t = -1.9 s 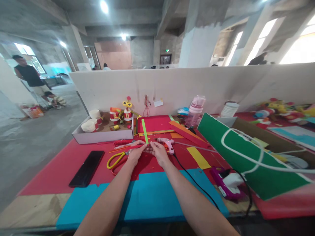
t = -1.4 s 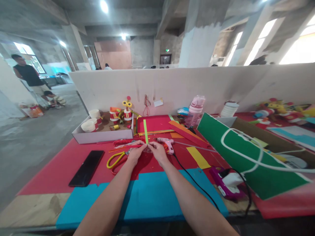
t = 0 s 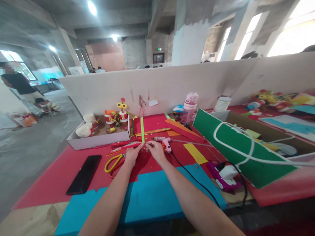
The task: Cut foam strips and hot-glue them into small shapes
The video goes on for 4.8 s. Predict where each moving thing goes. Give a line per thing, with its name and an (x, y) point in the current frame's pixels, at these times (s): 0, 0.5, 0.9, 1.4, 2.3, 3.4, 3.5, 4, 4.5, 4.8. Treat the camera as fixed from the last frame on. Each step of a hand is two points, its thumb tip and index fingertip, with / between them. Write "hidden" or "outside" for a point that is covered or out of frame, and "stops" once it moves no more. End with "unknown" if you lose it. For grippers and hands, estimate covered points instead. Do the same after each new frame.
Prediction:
lime green foam strip joined to a red strip: (143, 131) (140, 131) (142, 131) (139, 131) (136, 130) (148, 133) (149, 135) (154, 137) (152, 143) (136, 155)

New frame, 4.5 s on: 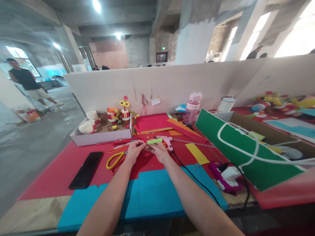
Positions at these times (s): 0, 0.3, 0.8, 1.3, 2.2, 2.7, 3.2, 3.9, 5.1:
lime green foam strip joined to a red strip: (154, 142) (138, 153) (139, 145) (135, 144) (135, 146) (141, 140) (144, 137) (140, 132) (141, 133)
left hand: (147, 144)/(146, 144) (147, 144)/(145, 144) (148, 145)/(148, 142) (148, 144)/(147, 144) (147, 144)/(147, 145) (141, 140)/(140, 141) (131, 136)/(132, 138) (146, 143)/(146, 142) (146, 144)/(145, 143)
right hand: (148, 143)/(149, 142) (147, 143)/(148, 142) (150, 140)/(149, 140) (150, 142)/(149, 141) (147, 142)/(148, 143) (152, 139)/(152, 140) (155, 137)/(156, 138) (146, 142)/(149, 142) (147, 143)/(148, 142)

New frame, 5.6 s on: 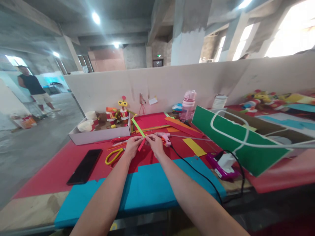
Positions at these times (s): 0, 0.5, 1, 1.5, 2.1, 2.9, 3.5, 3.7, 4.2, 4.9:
lime green foam strip joined to a red strip: (139, 128) (144, 125) (144, 126) (146, 126) (152, 130) (153, 132) (136, 141) (148, 138) (136, 143) (134, 139)

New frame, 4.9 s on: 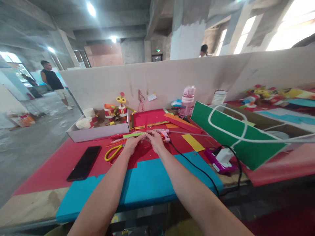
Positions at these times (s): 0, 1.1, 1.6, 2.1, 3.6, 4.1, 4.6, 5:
lime green foam strip joined to a red strip: (133, 135) (132, 134) (139, 125) (137, 127) (135, 129) (135, 129) (130, 127) (135, 128)
left hand: (144, 135)/(145, 134) (143, 134)/(142, 136) (144, 134)/(143, 135) (144, 135)/(143, 136) (143, 135)/(140, 137) (143, 135)/(140, 137) (139, 132)/(138, 136) (143, 135)/(141, 137)

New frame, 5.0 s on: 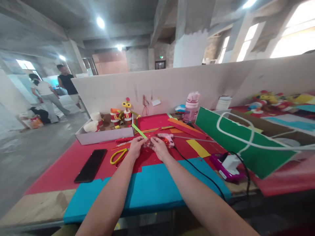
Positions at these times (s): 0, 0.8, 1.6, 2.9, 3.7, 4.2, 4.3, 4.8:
lime green foam strip joined to a red strip: (140, 132) (142, 132) (151, 128) (149, 130) (150, 130) (156, 130) (155, 130) (158, 132)

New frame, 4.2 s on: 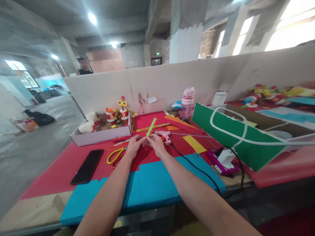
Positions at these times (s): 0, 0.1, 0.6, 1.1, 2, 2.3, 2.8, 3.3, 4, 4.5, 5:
lime green foam strip joined to a red strip: (151, 128) (150, 128) (153, 130) (154, 132) (154, 133) (151, 136) (138, 141) (141, 141) (136, 136) (136, 136) (142, 129)

